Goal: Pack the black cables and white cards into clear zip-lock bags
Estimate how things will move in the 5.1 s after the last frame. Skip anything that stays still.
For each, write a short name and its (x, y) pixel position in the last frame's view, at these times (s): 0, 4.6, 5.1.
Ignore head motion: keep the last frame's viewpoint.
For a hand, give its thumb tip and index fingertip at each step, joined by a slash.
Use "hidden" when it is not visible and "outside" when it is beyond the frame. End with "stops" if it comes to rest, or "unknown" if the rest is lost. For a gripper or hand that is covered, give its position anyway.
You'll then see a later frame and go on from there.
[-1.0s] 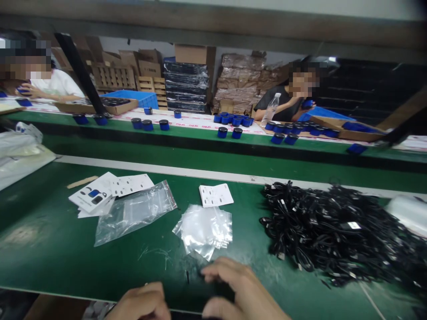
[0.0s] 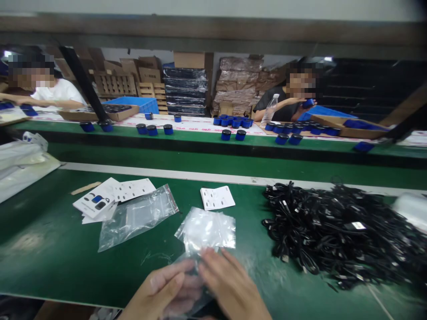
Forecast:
clear zip-lock bag: (187, 283) (157, 212) (173, 214)
left hand: (189, 269)/(197, 263) (159, 218)/(162, 241) (166, 221)/(170, 245)

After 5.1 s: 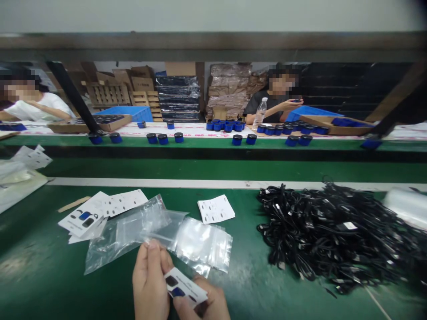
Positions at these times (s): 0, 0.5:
clear zip-lock bag: (162, 228) (187, 234)
left hand: (155, 238)/(159, 263) (188, 264)/(189, 276)

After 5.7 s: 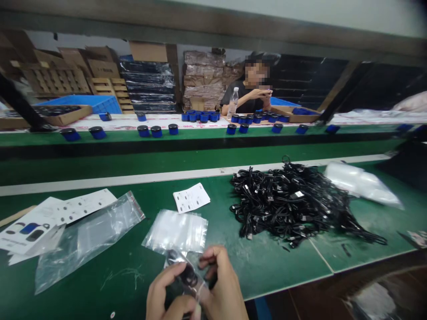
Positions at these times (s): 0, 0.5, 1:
clear zip-lock bag: (187, 279) (191, 298) (192, 299)
coiled black cable: (186, 273) (179, 298) (189, 297)
right hand: (194, 276)/(198, 262) (197, 296)/(192, 303) (197, 275)/(193, 279)

